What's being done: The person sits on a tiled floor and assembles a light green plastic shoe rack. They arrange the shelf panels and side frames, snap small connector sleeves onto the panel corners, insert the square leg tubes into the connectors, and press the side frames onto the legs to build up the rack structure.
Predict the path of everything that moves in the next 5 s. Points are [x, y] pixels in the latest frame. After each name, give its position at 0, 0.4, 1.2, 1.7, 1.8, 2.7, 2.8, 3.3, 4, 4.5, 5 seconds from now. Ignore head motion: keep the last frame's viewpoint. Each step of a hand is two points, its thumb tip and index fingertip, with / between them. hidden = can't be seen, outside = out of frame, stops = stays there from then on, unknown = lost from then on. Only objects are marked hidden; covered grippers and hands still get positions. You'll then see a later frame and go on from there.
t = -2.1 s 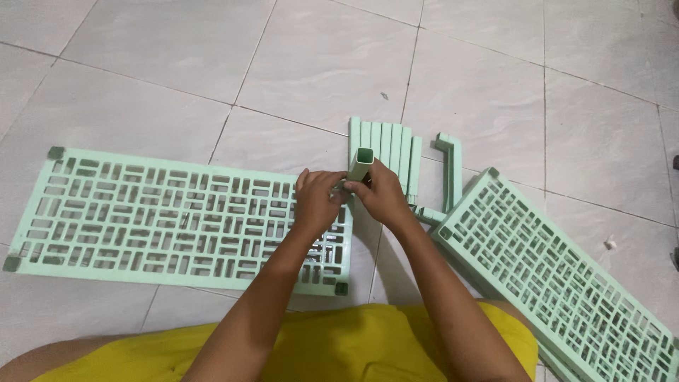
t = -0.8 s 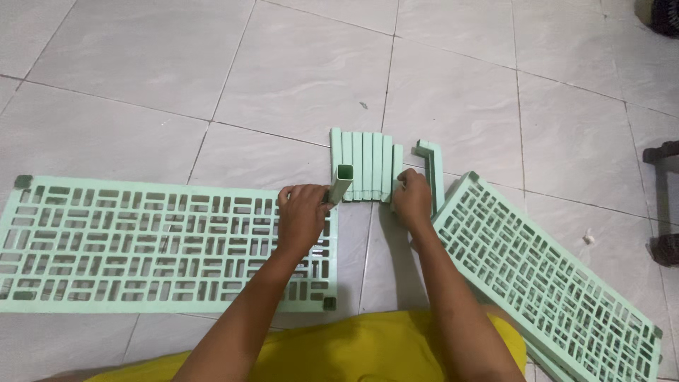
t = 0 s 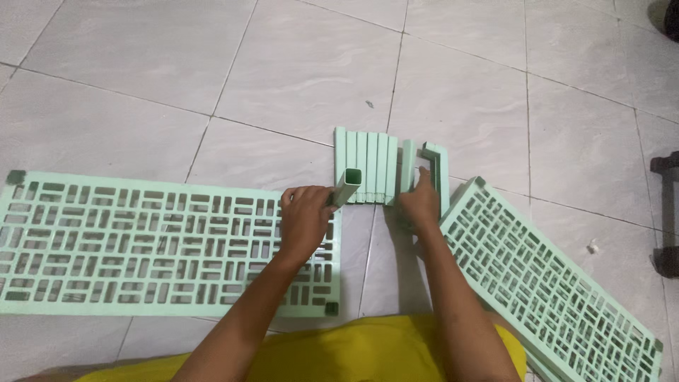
green lattice shelf panel: [168, 247] [168, 247] [168, 247] [168, 247] [168, 247] [168, 247] [168, 247] [164, 257] [160, 255] [144, 255] [149, 254]
green square leg tube: [406, 170] [410, 175] [205, 220] [85, 207] [73, 206] [13, 150] [9, 147] outside outside outside outside
left hand: [331, 207]/[333, 191] [334, 210]/[331, 183] [194, 243]/[206, 227] [89, 231]/[103, 216] [77, 226]/[90, 212] [19, 210]/[10, 192] [23, 210]/[14, 191] [24, 209]/[16, 193] [19, 206]/[4, 188] [10, 184]/outside [14, 182]/[2, 174]
right hand: [404, 196]/[422, 168] [395, 208]/[405, 182] [212, 250]/[212, 229] [112, 234]/[113, 215] [100, 233]/[104, 213] [42, 174]/[53, 160] [42, 173]/[52, 158] [24, 180]/[26, 164] [11, 191]/[14, 166] outside outside/[1, 167]

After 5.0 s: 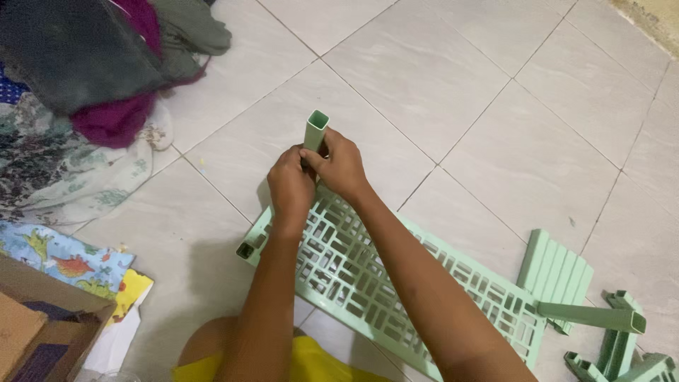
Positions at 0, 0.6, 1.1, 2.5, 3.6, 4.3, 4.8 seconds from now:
green square leg tube: [313, 138] [311, 142] [301, 149] stops
green square leg tube: [578, 297] [578, 297] [578, 297] [575, 310] [536, 361] [532, 380] outside
left hand: [309, 158]/[305, 149] [306, 160]/[303, 156] [354, 221]/[313, 188] [500, 342]/[500, 312] outside/[520, 369] outside/[511, 379] outside
right hand: [301, 153]/[311, 145] [307, 159]/[315, 146] [430, 241]/[425, 231] [568, 333]/[591, 324] [515, 377]/[514, 352] outside/[517, 365] outside/[530, 373]

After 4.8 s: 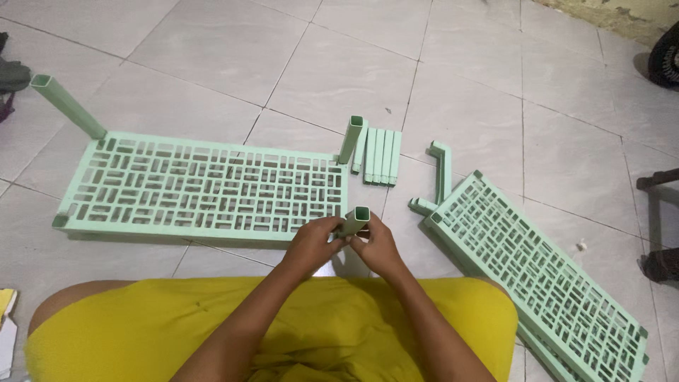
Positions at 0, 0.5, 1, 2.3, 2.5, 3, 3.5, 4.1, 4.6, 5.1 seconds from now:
green lattice shelf panel: [208, 190] [212, 191] [213, 189] [215, 181] [211, 179] [209, 172] [210, 175] [199, 176] stops
green square leg tube: [353, 223] [356, 227] [357, 225] [357, 186] stops
green square leg tube: [360, 147] [360, 147] [360, 147] [360, 147] [360, 147] [366, 142] [381, 144] [344, 142] [216, 175] [108, 185]
left hand: [347, 241]/[343, 228] [350, 244]/[342, 239] [346, 243]/[342, 235] [351, 222]/[346, 212] [352, 214]/[347, 204] [353, 203]/[348, 192] [342, 197]/[350, 177] [337, 176]/[338, 158] [200, 211]/[201, 183] [56, 219]/[56, 200]
right hand: [350, 236]/[350, 217] [352, 241]/[352, 229] [356, 243]/[354, 232] [385, 188]/[371, 181] [374, 177]/[367, 169] [358, 169]/[356, 163] [378, 172]/[386, 162] [353, 195]/[359, 165] [210, 212]/[214, 193] [96, 211]/[104, 200]

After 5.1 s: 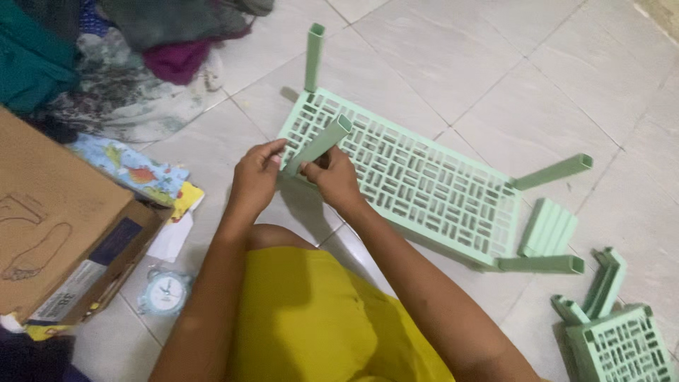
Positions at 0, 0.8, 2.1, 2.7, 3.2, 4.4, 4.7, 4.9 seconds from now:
green lattice shelf panel: [401, 178] [410, 180] [413, 179] [416, 176] [430, 213] stops
green square leg tube: [317, 146] [294, 149] [296, 160] [292, 156] [283, 159] stops
green lattice shelf panel: [626, 352] [626, 352] [626, 352] [626, 352] [626, 352] outside outside outside
left hand: [275, 158]/[281, 142] [282, 175]/[286, 166] [291, 179]/[290, 167] [291, 174]/[292, 164] [336, 209]/[321, 209] [573, 332]/[557, 328] [578, 336]/[562, 334] [583, 338]/[565, 335]
right hand: [304, 165]/[309, 157] [294, 166]/[297, 149] [277, 162]/[306, 171] [274, 162]/[302, 168] [378, 193]/[382, 195] outside outside outside

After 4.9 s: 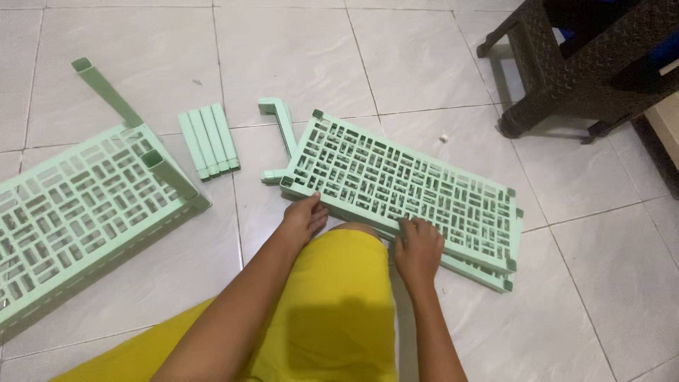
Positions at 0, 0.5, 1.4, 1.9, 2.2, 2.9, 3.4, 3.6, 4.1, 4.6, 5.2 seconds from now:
green lattice shelf panel: [401, 187] [400, 188] [134, 138] outside outside outside outside outside outside outside outside
left hand: [318, 193]/[319, 199] [318, 185]/[316, 189] [93, 187]/[93, 179] outside outside outside outside/[7, 282] [123, 253]/[121, 231] [193, 196]/[177, 182] [175, 186]/[170, 180] [172, 189]/[170, 182]
right hand: [399, 239]/[402, 221] [410, 236]/[400, 218] [280, 185]/[256, 169] [45, 250]/outside outside outside [4, 243]/outside [190, 152]/[185, 137] [196, 165]/[186, 160] [183, 161]/[173, 161] [166, 156]/[171, 163]

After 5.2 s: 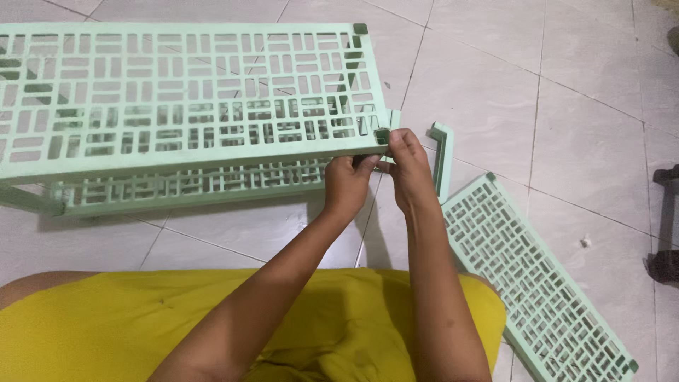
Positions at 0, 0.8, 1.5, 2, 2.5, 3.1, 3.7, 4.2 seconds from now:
green lattice shelf panel: [175, 92] [176, 95] [178, 100] [177, 113] [185, 128] [185, 128] [185, 130] [183, 139]
left hand: [375, 157]/[372, 151] [360, 145]/[365, 139] [368, 148]/[366, 141] [385, 232]/[375, 241] [379, 98]/[376, 100] [377, 79]/[370, 93] [378, 78]/[374, 89] [309, 78]/[313, 62]
right hand: [396, 132]/[386, 138] [391, 128]/[364, 127] [388, 137]/[364, 137] [392, 162]/[375, 148] [410, 115]/[398, 113] [390, 79]/[369, 93] [388, 81]/[369, 94] [370, 80]/[377, 75]

